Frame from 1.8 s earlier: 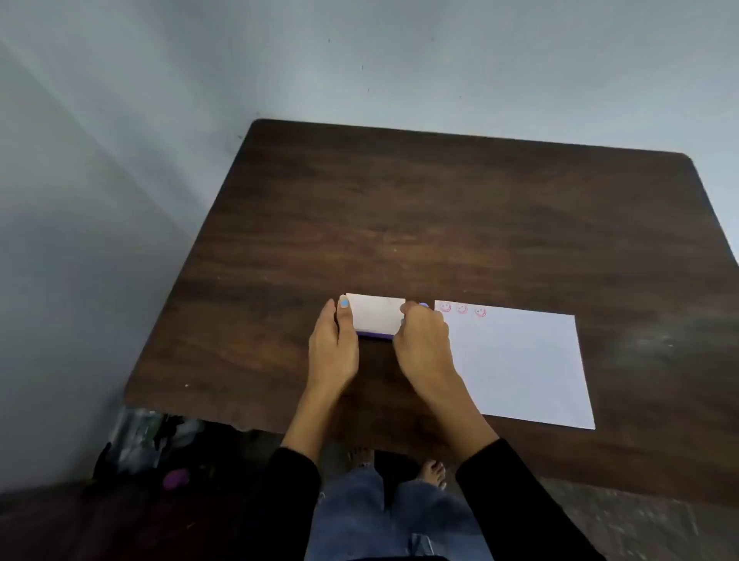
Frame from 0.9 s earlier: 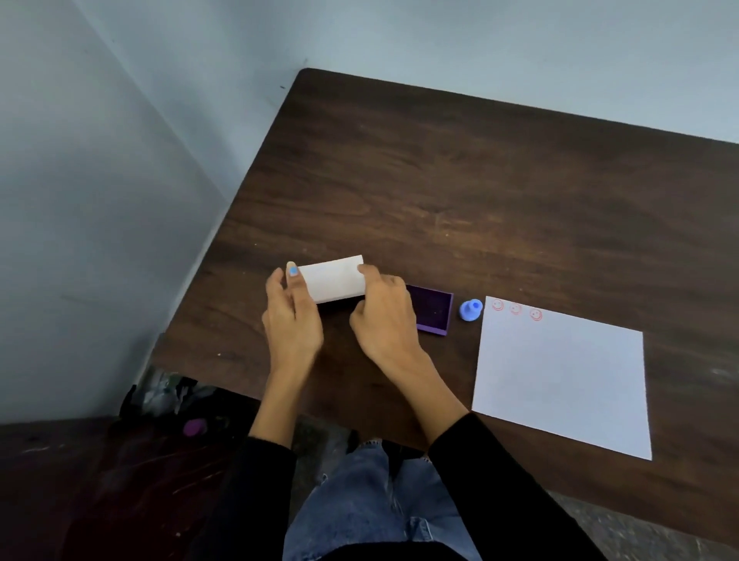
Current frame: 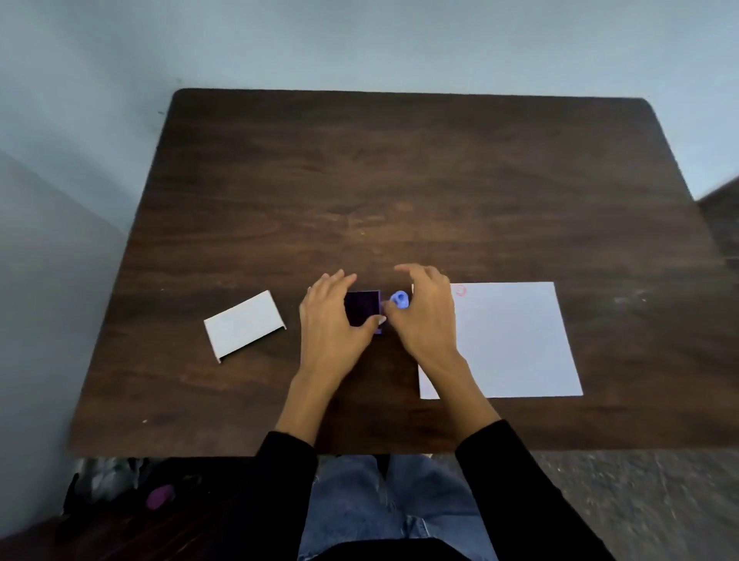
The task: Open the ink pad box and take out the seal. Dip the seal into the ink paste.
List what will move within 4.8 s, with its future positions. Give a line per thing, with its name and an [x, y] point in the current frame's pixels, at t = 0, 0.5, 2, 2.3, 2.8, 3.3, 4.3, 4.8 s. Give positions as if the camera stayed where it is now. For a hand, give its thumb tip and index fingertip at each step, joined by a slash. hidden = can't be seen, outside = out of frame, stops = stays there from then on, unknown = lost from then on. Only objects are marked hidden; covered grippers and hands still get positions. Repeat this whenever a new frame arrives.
small blue seal stamp: [400, 300] [400, 296] [416, 265] [404, 263] [366, 278] [342, 311] stops
round blue seal cap: [398, 305] [391, 305] [408, 329] stops
left hand: [375, 313]/[351, 270] [397, 308]/[384, 288] [406, 328]/[346, 275] [387, 331]/[309, 285] [381, 337]/[308, 290] [357, 332]/[310, 292] stops
right hand: [389, 301]/[395, 269] [391, 286]/[403, 282] [425, 264]/[415, 251] [408, 262]/[395, 255] [371, 274]/[371, 257] [343, 312]/[340, 292] [346, 313]/[341, 297] [343, 312]/[343, 301]

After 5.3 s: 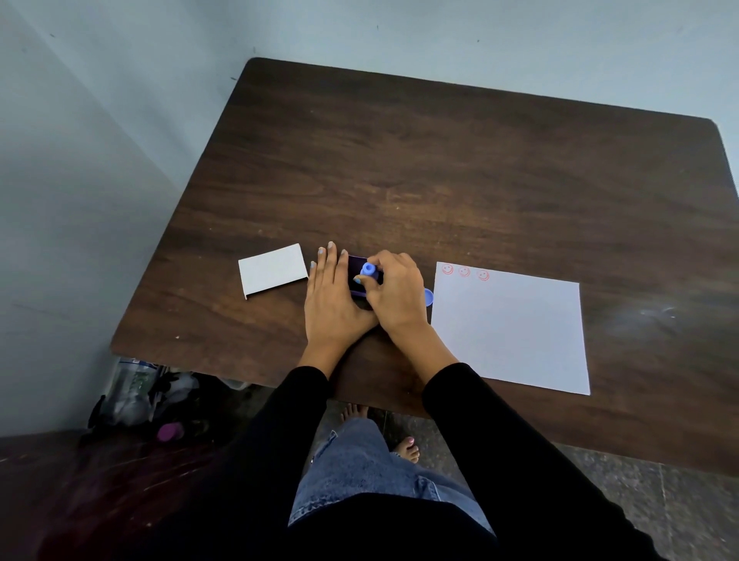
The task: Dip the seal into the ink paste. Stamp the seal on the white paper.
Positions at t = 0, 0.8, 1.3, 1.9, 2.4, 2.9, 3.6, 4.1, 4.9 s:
small blue seal stamp: [368, 271] [368, 270] [368, 271] [455, 233] [534, 265] [525, 272] [509, 272] stops
left hand: [382, 296]/[342, 250] [380, 293]/[342, 250] [378, 293]/[342, 249] [421, 316]/[397, 260] [444, 306]/[428, 269] [461, 312]/[449, 257] stops
right hand: [365, 275]/[369, 266] [366, 275]/[369, 265] [363, 275]/[367, 265] [453, 231]/[464, 226] [536, 257]/[542, 258] [524, 267]/[537, 265] [500, 272]/[513, 263] [500, 272]/[512, 264] [496, 271]/[508, 267]

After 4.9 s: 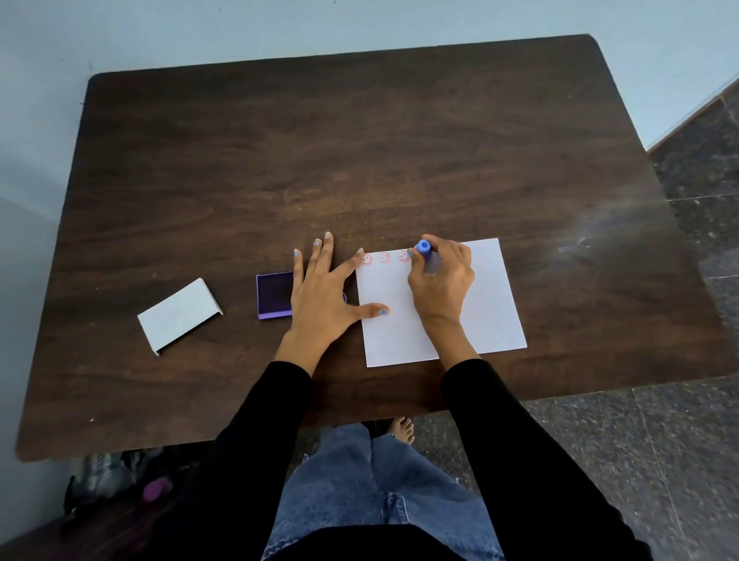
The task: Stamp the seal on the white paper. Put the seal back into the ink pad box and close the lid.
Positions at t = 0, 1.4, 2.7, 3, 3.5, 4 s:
small blue seal stamp: [424, 249] [516, 227] [320, 257] [319, 261] [330, 267] [338, 286]
round blue seal cap: [338, 303] [338, 303] [308, 269] [309, 271] [324, 277] [336, 295]
left hand: [386, 301]/[361, 243] [354, 313]/[333, 273] [319, 276]/[306, 251] [319, 279]/[307, 256] [327, 302]/[295, 245] [304, 313]/[279, 264]
right hand: [411, 250]/[423, 242] [510, 215]/[516, 219] [313, 253]/[318, 246] [314, 260]/[319, 248] [323, 267]/[328, 251] [334, 291]/[330, 274]

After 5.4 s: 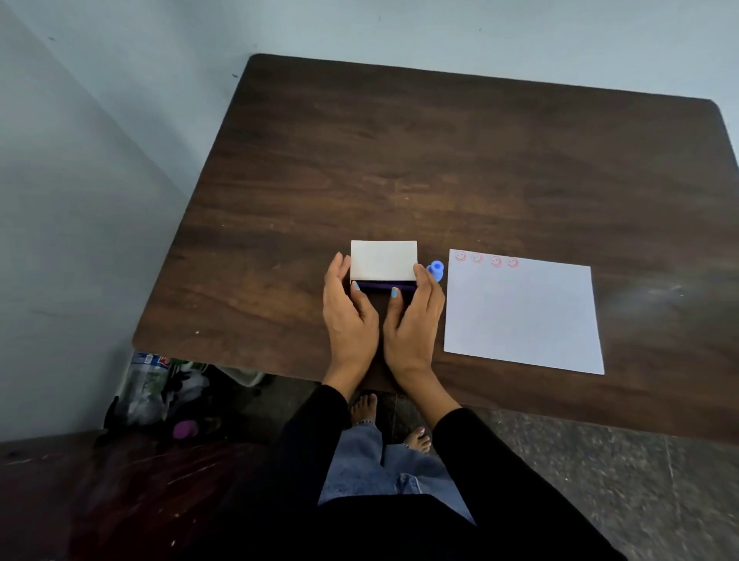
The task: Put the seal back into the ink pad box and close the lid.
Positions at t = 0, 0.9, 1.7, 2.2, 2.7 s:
left hand: [352, 285]/[335, 251] [356, 291]/[354, 264] [362, 293]/[356, 267] [366, 291]/[354, 260] [367, 290]/[353, 260]
right hand: [399, 287]/[416, 267] [398, 296]/[416, 272] [396, 298]/[414, 273] [434, 282]/[463, 255] [484, 264]/[511, 244]

